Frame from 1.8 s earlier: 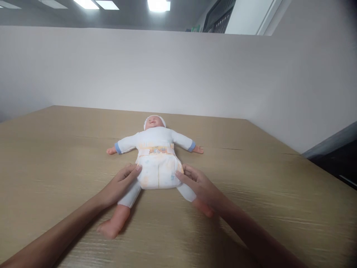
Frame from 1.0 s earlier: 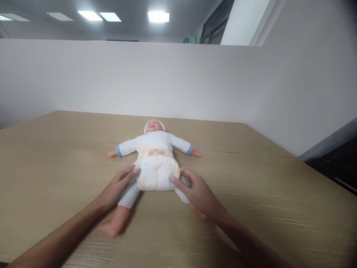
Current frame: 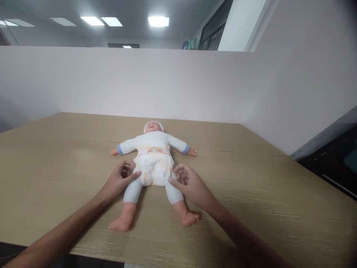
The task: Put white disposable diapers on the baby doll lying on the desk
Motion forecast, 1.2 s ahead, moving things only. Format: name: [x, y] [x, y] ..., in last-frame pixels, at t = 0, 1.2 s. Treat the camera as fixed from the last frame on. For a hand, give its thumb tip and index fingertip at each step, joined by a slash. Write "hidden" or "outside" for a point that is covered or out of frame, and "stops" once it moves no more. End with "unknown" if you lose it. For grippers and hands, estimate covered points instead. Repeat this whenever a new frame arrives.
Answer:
left hand: [140, 171]/[133, 170] [134, 146]/[134, 140]
right hand: [170, 178]/[175, 173] [174, 147]/[175, 138]

